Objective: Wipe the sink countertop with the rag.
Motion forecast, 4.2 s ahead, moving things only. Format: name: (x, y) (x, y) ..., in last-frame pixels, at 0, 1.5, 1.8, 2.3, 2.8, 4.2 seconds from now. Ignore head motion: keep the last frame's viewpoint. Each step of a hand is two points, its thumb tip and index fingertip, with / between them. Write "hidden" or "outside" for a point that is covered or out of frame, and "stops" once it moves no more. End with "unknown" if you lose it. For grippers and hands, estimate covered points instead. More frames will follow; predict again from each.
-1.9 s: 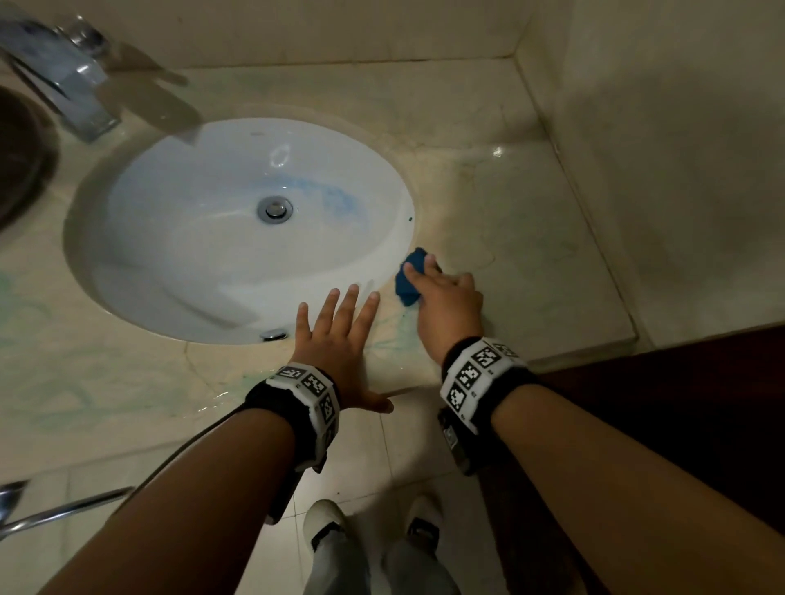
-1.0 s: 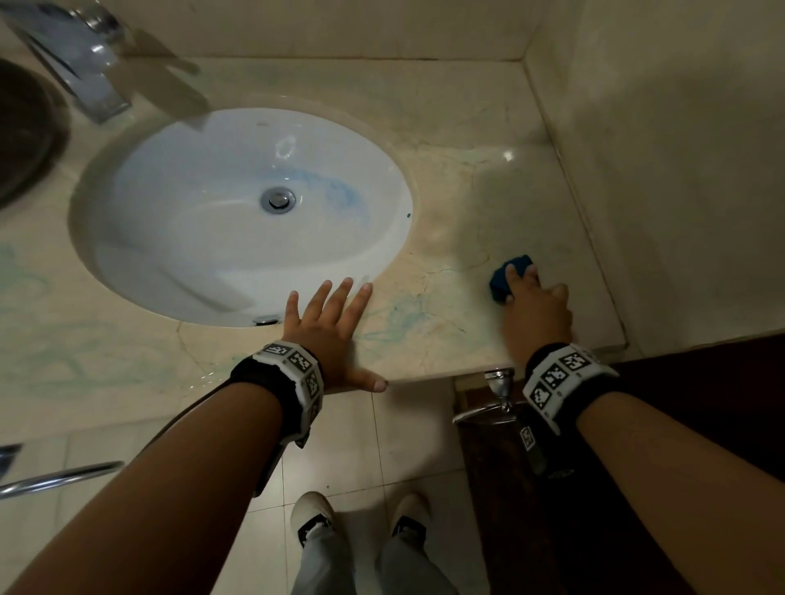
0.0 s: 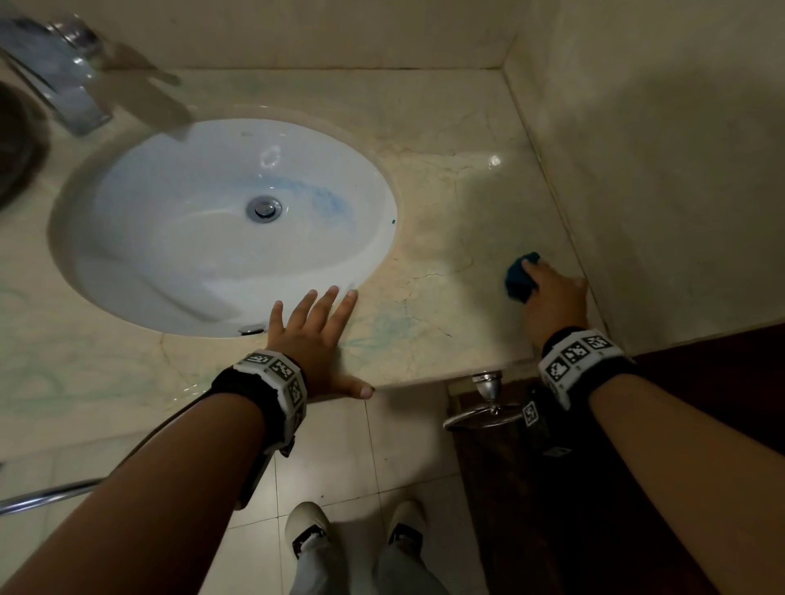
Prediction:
blue rag: (522, 277) (385, 318) (371, 318) (326, 297) (315, 306) (282, 355)
left hand: (377, 391)/(351, 288) (330, 388)/(300, 308) (330, 387)/(300, 308) (330, 385)/(301, 308) (330, 387)/(300, 308) (215, 394)/(179, 314)
right hand: (536, 294)/(521, 259) (379, 355)/(386, 302) (352, 356)/(371, 300) (317, 327)/(323, 275) (317, 317)/(311, 278) (270, 368)/(280, 313)

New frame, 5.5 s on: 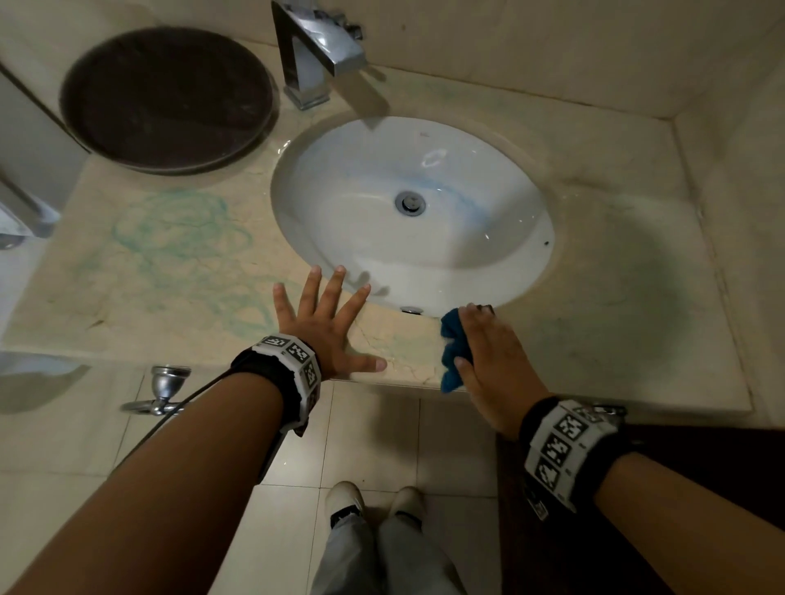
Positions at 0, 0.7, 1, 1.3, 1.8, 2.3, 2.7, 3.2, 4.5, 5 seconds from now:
blue rag: (457, 343) (431, 326) (411, 315) (388, 305) (364, 298) (325, 300) (347, 326) (305, 280) (379, 304) (398, 323)
left hand: (389, 360)/(364, 283) (382, 362)/(364, 281) (315, 345)/(313, 262) (260, 333)/(257, 254) (263, 331)/(257, 257) (255, 331)/(254, 254) (234, 333)/(227, 257) (233, 332)/(227, 257) (270, 334)/(262, 260) (270, 334)/(262, 260)
right hand: (455, 354)/(462, 304) (404, 359)/(433, 303) (379, 337)/(411, 293) (359, 319)/(391, 281) (352, 302)/(373, 283) (325, 306)/(331, 263) (334, 344)/(350, 299) (292, 308)/(300, 260) (376, 322)/(393, 277) (372, 352)/(405, 310)

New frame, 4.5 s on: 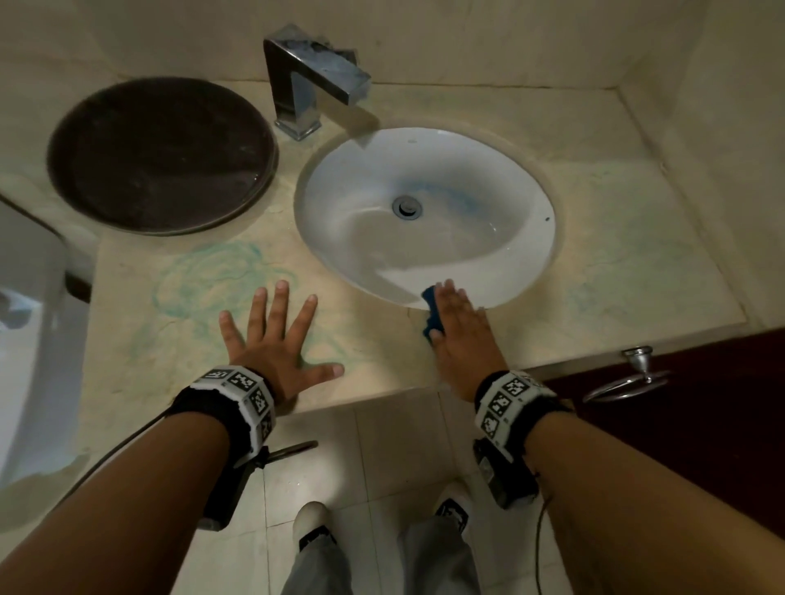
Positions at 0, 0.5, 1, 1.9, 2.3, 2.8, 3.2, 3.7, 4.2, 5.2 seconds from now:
blue rag: (434, 310) (464, 323) (378, 312) (352, 318) (332, 358) (309, 310) (318, 287) (348, 282) (295, 357) (325, 297)
left hand: (346, 364)/(313, 296) (346, 364)/(313, 296) (347, 362)/(312, 294) (333, 373)/(299, 296) (327, 383)/(286, 308) (328, 385)/(284, 308) (327, 384)/(286, 308) (326, 385)/(286, 309) (304, 389)/(251, 311) (304, 389)/(252, 310)
right hand: (436, 327)/(441, 282) (452, 355)/(462, 310) (364, 352)/(373, 300) (356, 337)/(336, 309) (357, 397)/(328, 349) (327, 339)/(309, 298) (332, 314)/(322, 273) (356, 289)/(349, 268) (307, 387)/(277, 356) (340, 324)/(313, 294)

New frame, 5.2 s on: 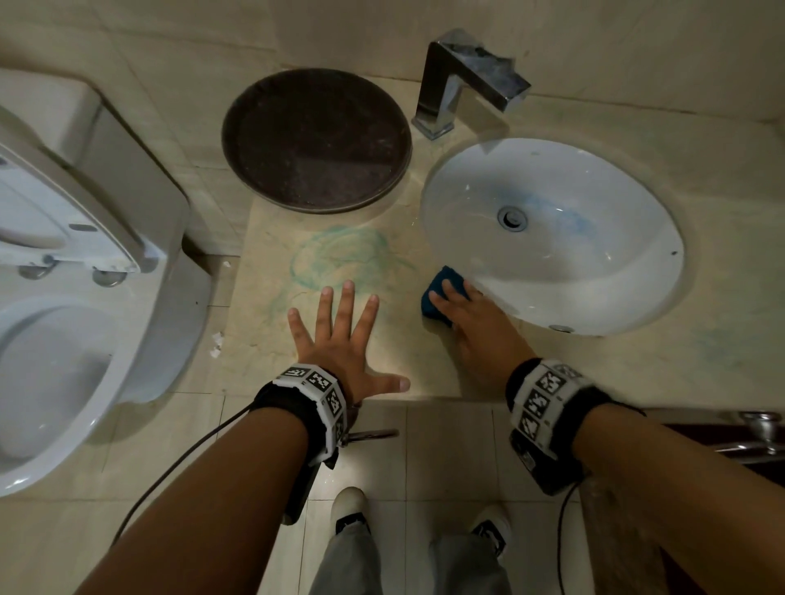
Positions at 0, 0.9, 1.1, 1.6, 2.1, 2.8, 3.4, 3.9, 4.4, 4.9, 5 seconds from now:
blue rag: (442, 294) (395, 290) (407, 261) (460, 261) (385, 292) (316, 299) (414, 249) (489, 242) (529, 223) (545, 215) (547, 220)
left hand: (412, 379)/(373, 295) (413, 378)/(371, 294) (413, 378)/(372, 294) (412, 382)/(373, 294) (357, 363)/(307, 277) (341, 375)/(268, 287) (343, 376)/(270, 284) (366, 318)/(322, 245) (515, 223)/(501, 165) (541, 190)/(542, 187) (542, 202)/(541, 196)
right hand: (453, 323)/(430, 289) (409, 312)/(382, 281) (420, 283)/(397, 252) (469, 268)/(460, 248) (415, 319)/(386, 272) (325, 327)/(305, 289) (417, 269)/(410, 236) (501, 234)/(499, 221) (544, 212)/(541, 192) (546, 240)/(535, 212) (548, 229)/(539, 213)

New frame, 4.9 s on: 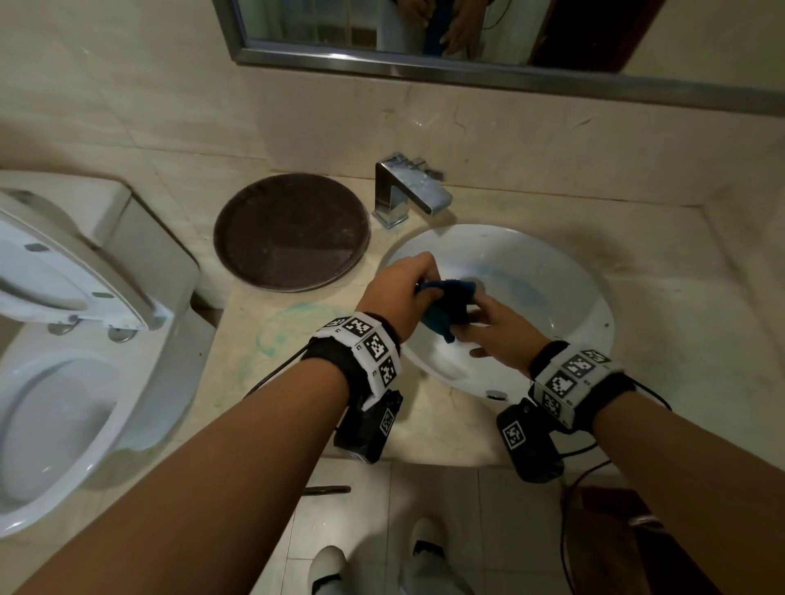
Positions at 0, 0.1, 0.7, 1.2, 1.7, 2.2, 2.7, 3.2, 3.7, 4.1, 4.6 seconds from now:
blue rag: (446, 305) (449, 309) (447, 326) (358, 330) (284, 371) (279, 388) (246, 370) (314, 330) (379, 330) (310, 332) (248, 343)
left hand: (436, 289)/(433, 288) (438, 298)/(435, 294) (446, 338)/(441, 306) (357, 341)/(347, 325) (277, 383)/(279, 357) (291, 404)/(294, 365) (260, 382)/(258, 348) (326, 349)/(328, 315) (382, 349)/(400, 325) (316, 343)/(329, 323) (259, 365)/(259, 322)
right hand: (452, 324)/(448, 300) (455, 315)/(452, 301) (460, 317)/(447, 291) (428, 362)/(426, 325) (366, 414)/(389, 365) stops

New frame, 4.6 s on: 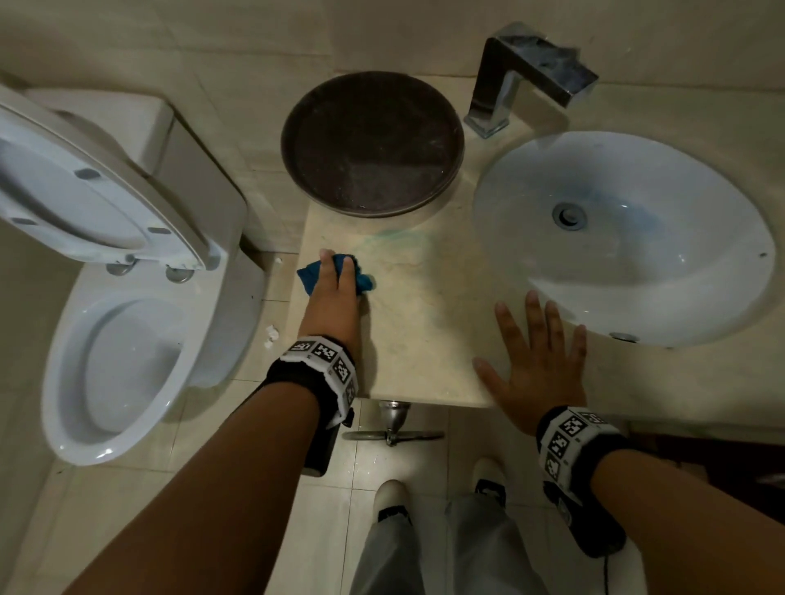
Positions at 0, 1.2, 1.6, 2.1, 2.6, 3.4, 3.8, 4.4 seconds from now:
blue rag: (334, 276) (459, 232) (471, 238) (398, 251) (366, 244) (463, 231) (458, 248) (393, 278)
left hand: (349, 302)/(344, 252) (470, 253)/(486, 218) (482, 265)/(502, 242) (403, 263)/(415, 232) (392, 260)/(381, 225) (475, 257)/(485, 225) (468, 270)/(474, 234) (412, 310)/(412, 290)

